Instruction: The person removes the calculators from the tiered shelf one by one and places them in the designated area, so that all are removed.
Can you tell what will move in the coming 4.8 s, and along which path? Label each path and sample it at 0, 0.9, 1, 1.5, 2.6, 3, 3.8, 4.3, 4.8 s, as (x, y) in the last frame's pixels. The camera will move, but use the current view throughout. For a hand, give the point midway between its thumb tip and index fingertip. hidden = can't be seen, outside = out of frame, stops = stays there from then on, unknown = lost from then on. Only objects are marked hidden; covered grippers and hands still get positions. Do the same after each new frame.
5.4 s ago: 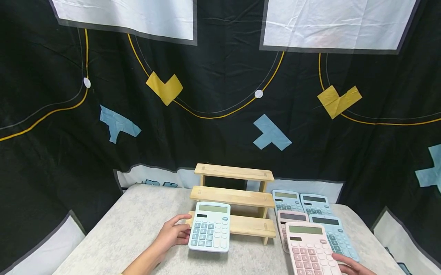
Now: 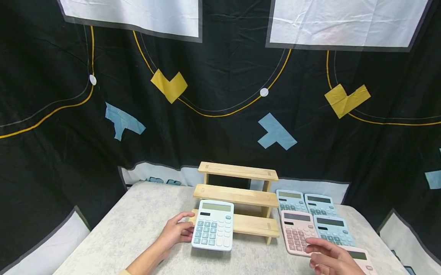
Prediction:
right hand: (300, 243) (272, 233) (269, 233) (255, 229) (233, 227) (227, 232) (223, 236) stops

